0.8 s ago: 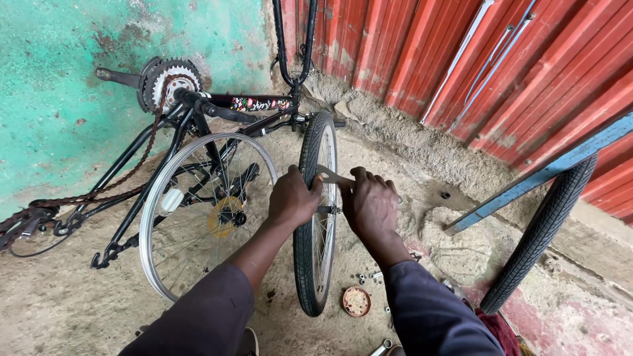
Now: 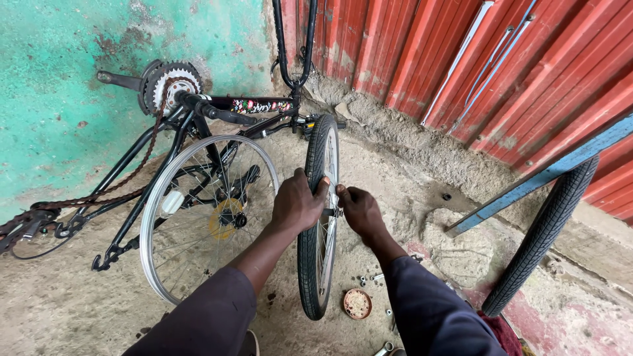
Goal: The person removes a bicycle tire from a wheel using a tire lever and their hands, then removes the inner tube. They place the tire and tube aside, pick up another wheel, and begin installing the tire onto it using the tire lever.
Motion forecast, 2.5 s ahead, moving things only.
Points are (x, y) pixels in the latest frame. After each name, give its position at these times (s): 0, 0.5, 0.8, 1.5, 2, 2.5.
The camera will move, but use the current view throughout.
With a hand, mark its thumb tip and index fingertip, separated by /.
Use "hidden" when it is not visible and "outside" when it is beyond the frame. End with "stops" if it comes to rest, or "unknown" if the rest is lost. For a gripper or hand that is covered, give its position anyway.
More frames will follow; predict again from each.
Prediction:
flat metal tire lever: (346, 198) (345, 209) (347, 212) (348, 216) (349, 214) (354, 215)
right hand: (338, 186)/(338, 207) (330, 191)/(329, 221) (334, 196)/(329, 225) (336, 195)/(324, 224) (339, 193)/(331, 224) (341, 195)/(333, 225)

